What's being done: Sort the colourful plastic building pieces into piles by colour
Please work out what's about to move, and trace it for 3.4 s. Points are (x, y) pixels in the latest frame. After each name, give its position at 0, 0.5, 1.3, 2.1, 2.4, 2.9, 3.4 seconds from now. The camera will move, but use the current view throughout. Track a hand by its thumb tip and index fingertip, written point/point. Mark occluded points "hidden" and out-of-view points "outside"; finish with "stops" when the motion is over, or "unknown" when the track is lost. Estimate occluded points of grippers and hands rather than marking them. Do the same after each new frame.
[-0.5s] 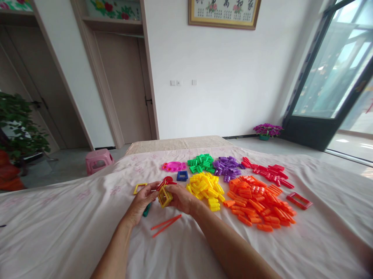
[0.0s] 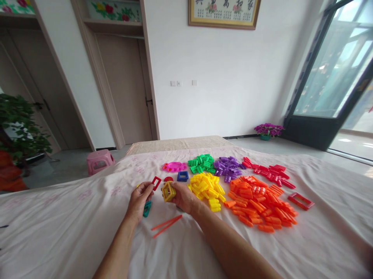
red square tile: (156, 184) (157, 194) (158, 186) (145, 185) (142, 185) (139, 187) (144, 191)
left hand: (154, 185)/(153, 185) (158, 193)/(156, 193) (160, 192)/(164, 184) unknown
right hand: (171, 183)/(166, 185) (168, 187)/(170, 177) (169, 186)/(168, 177) (172, 183)/(171, 177) (163, 190)/(163, 180) (168, 195)/(164, 184) (158, 200)/(159, 183)

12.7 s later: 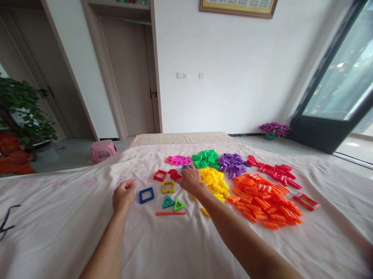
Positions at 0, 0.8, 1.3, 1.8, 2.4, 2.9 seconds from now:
purple triangle tile: hidden (177, 197) (176, 189) (179, 189) (181, 193) hidden
lime green triangle tile: (179, 205) (180, 194) hidden hidden (172, 194) (171, 193)
left hand: (135, 184)/(134, 181) (146, 180)/(145, 179) (175, 184)/(174, 187) (169, 193)/(166, 190) (172, 198)/(173, 195) (174, 194)/(169, 192)
right hand: (178, 179)/(182, 178) (180, 195)/(177, 196) (184, 190)/(179, 186) (180, 197)/(180, 185) (184, 191)/(180, 186) (177, 201)/(173, 192)

